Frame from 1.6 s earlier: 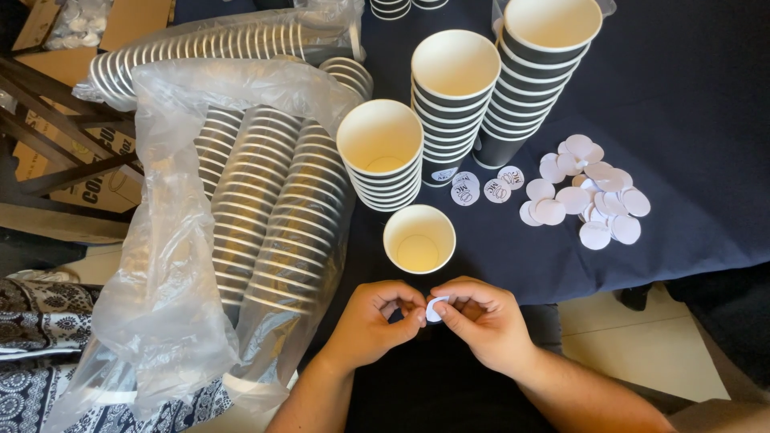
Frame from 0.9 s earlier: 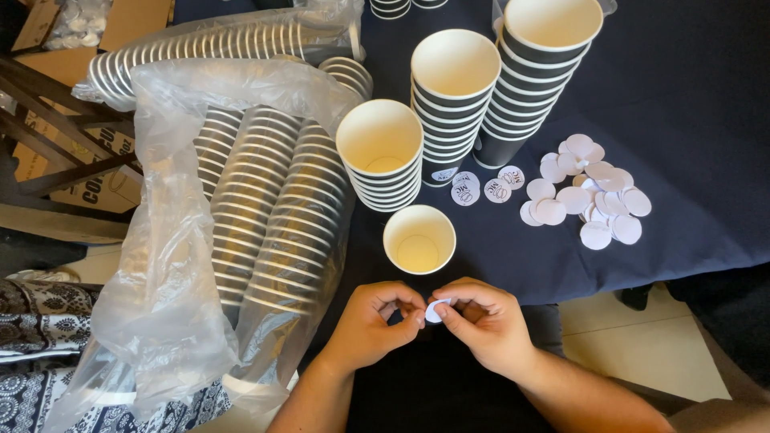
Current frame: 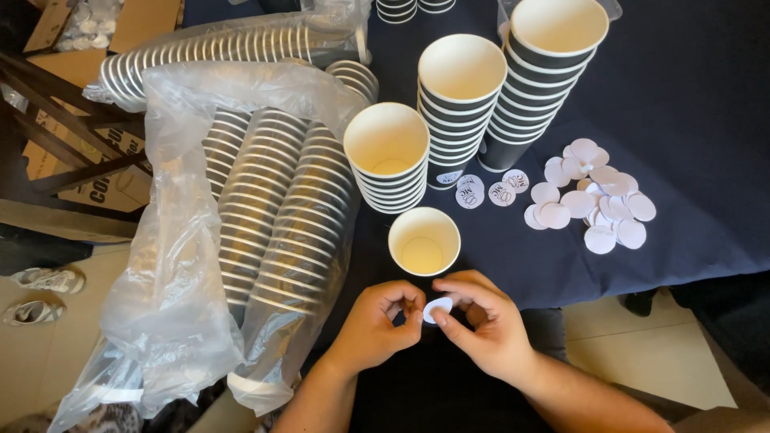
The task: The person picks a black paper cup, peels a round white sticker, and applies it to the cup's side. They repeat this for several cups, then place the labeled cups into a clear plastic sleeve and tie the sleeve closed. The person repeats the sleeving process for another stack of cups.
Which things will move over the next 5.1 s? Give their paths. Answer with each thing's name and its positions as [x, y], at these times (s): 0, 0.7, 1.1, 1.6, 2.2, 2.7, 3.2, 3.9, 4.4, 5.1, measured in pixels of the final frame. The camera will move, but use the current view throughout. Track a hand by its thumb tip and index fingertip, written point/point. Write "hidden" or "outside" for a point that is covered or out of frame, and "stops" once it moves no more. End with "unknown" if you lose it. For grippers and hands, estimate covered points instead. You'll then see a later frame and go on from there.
left hand: [421, 317]/[422, 319] [421, 319]/[424, 319] [424, 320]/[423, 321] [426, 318]/[424, 321] [440, 318]/[428, 316] [430, 310]/[432, 308] [429, 310]/[430, 305] [428, 309]/[432, 301] [427, 309]/[431, 297] [425, 309]/[426, 309]
right hand: [436, 316]/[433, 287] [431, 319]/[430, 279] [428, 323]/[429, 281] [436, 313]/[427, 287] [440, 313]/[435, 305] [443, 310]/[437, 306] [443, 310]/[438, 299] [441, 310]/[434, 302] [441, 309]/[437, 302] [443, 308]/[441, 300]

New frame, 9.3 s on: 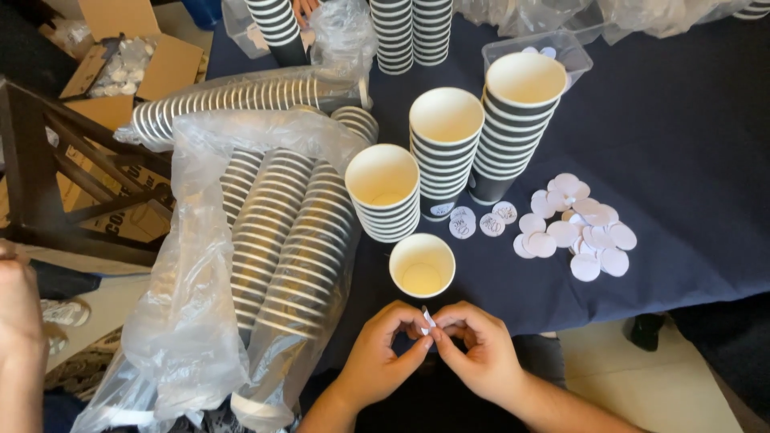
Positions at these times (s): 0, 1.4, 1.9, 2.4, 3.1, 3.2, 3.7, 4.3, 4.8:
black paper cup: [422, 267] [422, 267] [422, 267] [422, 267] [418, 315] [418, 323] [391, 314] [387, 300] [391, 295]
round white logo sticker: [427, 321] [417, 325] [427, 323] [444, 319] [465, 318] [466, 320] [437, 322] [435, 323] [423, 314]
round white sticker backing: [430, 320] [461, 311] [533, 239] stops
left hand: [428, 336]/[429, 331] [411, 332]/[419, 319] [418, 332]/[422, 317] [425, 335]/[418, 311] [434, 341]/[408, 275] [438, 354]/[417, 286] [379, 342]/[406, 293] [374, 315]/[389, 273] [392, 326]/[390, 282]
right hand: [433, 333]/[432, 325] [481, 308]/[474, 307] [492, 291]/[501, 265] [462, 325]/[458, 319] [479, 308]/[473, 311] [478, 310]/[472, 312] [452, 325]/[448, 317] [443, 329]/[438, 327] [430, 327]/[427, 327]

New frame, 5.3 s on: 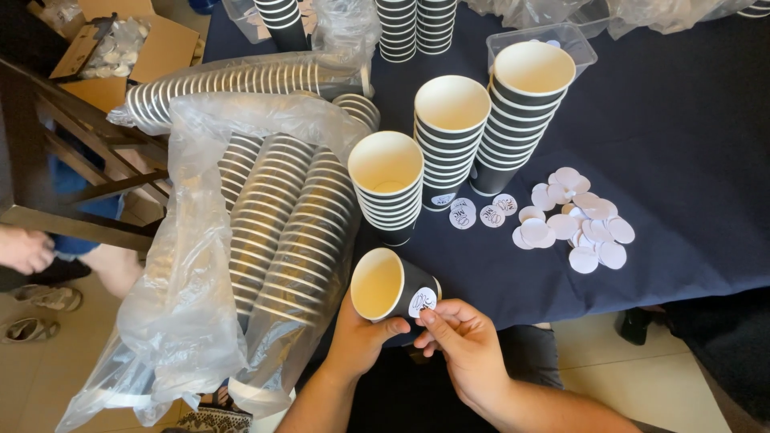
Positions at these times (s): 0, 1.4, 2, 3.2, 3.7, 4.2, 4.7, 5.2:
black paper cup: [395, 287] [408, 308] [415, 301] [391, 175] [388, 187] [531, 242] [525, 321] [518, 427]
round white logo sticker: [422, 303] [428, 337] [434, 331] hidden hidden hidden hidden hidden
short stack of black cups: [389, 189] [389, 189] [389, 189] [392, 201] [388, 210] [468, 255] [462, 312] [454, 382]
clear plastic sleeve: [197, 216] [197, 216] [197, 216] [197, 216] [217, 211] [235, 187] [231, 196] [213, 219]
left hand: [409, 322]/[400, 280] [397, 347]/[410, 280] [391, 334]/[407, 266] [323, 304]/[314, 287] [216, 336]/[216, 320] [320, 323]/[310, 295] [363, 348]/[367, 313] [377, 382]/[397, 350]
right hand: [428, 315]/[424, 315] [416, 357]/[425, 268] [413, 345]/[433, 257] [379, 222]/[410, 153] [374, 248]/[429, 152] [454, 306]/[519, 220] unknown

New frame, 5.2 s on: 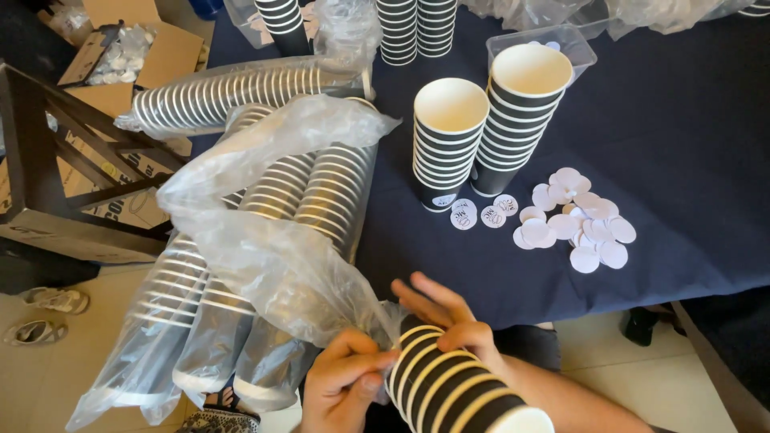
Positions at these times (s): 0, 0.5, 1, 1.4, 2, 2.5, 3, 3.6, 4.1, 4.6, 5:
black paper cup: [511, 422] [456, 392] [417, 370] [422, 339] [420, 327] [420, 326] [420, 328] [425, 319] hidden hidden hidden
short stack of black cups: [451, 379] [432, 351] [403, 322] [395, 290] [392, 279] [392, 277] [389, 276] [394, 267] [398, 260] [396, 243] [394, 242]
medium stack of black cups: [446, 146] [446, 146] [446, 146] [446, 146] [446, 146] [442, 141] [548, 274] [497, 383] [454, 383] [449, 360] [439, 352]
clear plastic sleeve: [211, 216] [285, 183] [359, 188] [360, 189] [364, 186] [360, 185] [359, 183] [371, 184] [381, 190] stops
left hand: [374, 378]/[393, 347] [386, 378]/[382, 365] [407, 399]/[368, 342] [413, 365]/[386, 334] [403, 345]/[396, 330] [403, 347]/[398, 335] [403, 347]/[402, 333] [402, 346]/[405, 328] [414, 389]/[417, 336] [432, 418]/[399, 330] [427, 403]/[405, 333]
right hand: [443, 376]/[448, 347] [450, 368]/[454, 343] [417, 348]/[419, 277] [433, 345]/[418, 282] [429, 299]/[450, 275] [426, 195]/[470, 141] [470, 291]/[479, 266] [479, 369]/[465, 344] [441, 348]/[437, 327] [442, 347]/[433, 279] [468, 419]/[433, 300]

